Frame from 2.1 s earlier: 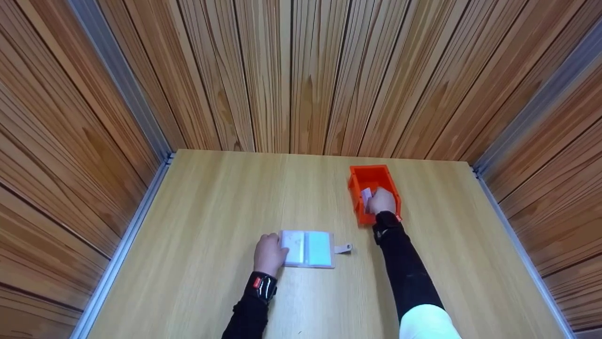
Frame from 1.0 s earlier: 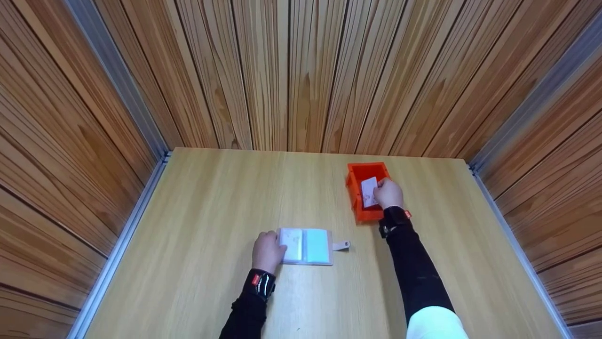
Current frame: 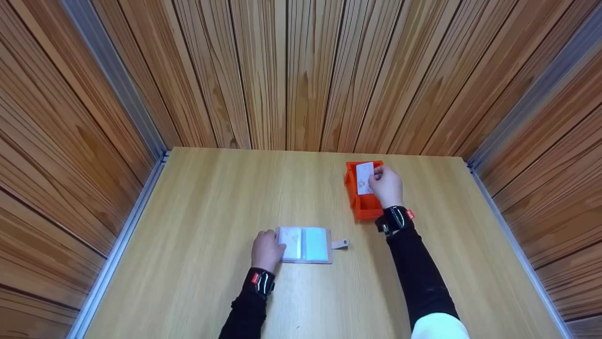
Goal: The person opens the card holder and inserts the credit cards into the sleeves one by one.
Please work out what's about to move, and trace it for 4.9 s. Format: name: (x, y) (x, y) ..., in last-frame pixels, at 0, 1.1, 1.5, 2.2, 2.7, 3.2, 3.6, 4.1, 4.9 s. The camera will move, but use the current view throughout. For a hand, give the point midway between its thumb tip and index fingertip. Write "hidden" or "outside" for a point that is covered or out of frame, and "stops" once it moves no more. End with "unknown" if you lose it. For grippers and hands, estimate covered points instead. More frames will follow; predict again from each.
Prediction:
white credit card: (366, 178) (351, 190) (345, 200) (336, 210) (330, 218) (321, 226) (313, 231) (310, 233) (309, 234)
left hand: (285, 242) (285, 242) (285, 243) (286, 239) (296, 229) (305, 229) stops
right hand: (378, 176) (364, 188) (357, 198) (349, 209) (344, 216) (334, 225) (327, 230) stops

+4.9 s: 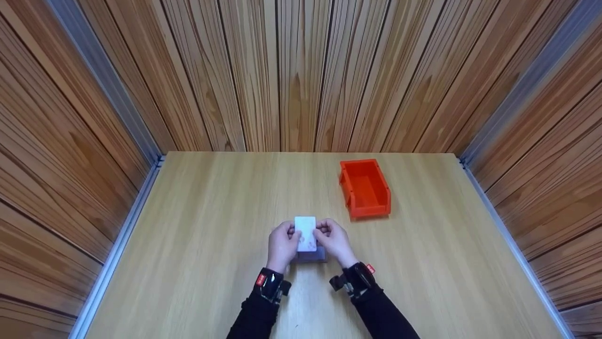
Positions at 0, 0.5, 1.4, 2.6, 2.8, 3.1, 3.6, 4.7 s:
white credit card: (306, 234) (303, 235) (295, 241) (293, 242) (293, 242) (294, 242) (295, 242) (304, 242)
left hand: (303, 230) (301, 231) (293, 236) (292, 239) (292, 240) (293, 240) (295, 240) (303, 240)
right hand: (320, 231) (327, 230) (328, 239) stops

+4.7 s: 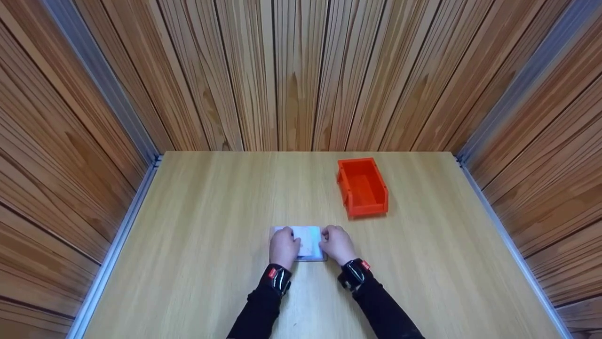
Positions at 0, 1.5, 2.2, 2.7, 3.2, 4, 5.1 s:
right hand: (327, 240) (328, 240) (334, 232) (343, 232) (347, 236) stops

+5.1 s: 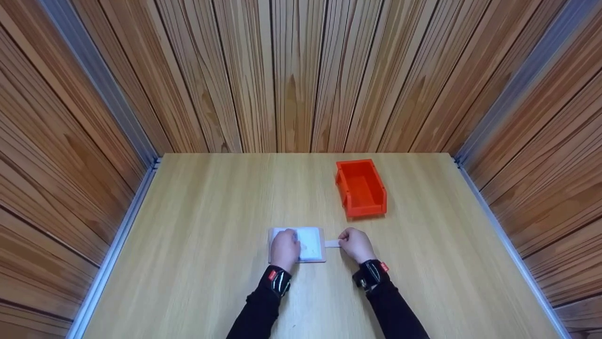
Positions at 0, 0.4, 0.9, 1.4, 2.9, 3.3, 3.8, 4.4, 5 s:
left hand: (301, 240) (291, 232) (282, 229) (273, 230) (273, 240) (273, 240) (275, 236) (287, 230) (302, 230)

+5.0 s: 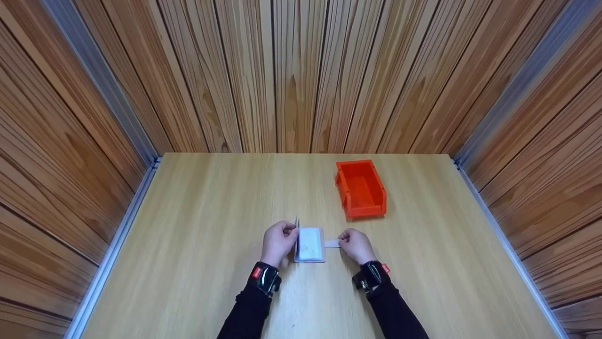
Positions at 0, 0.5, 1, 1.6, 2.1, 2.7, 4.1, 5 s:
left hand: (301, 230) (306, 233) (310, 239) (313, 243) stops

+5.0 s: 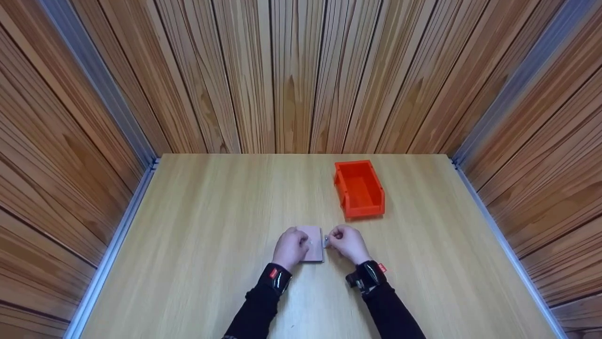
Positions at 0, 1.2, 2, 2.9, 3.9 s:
right hand: (334, 239) (321, 240) stops

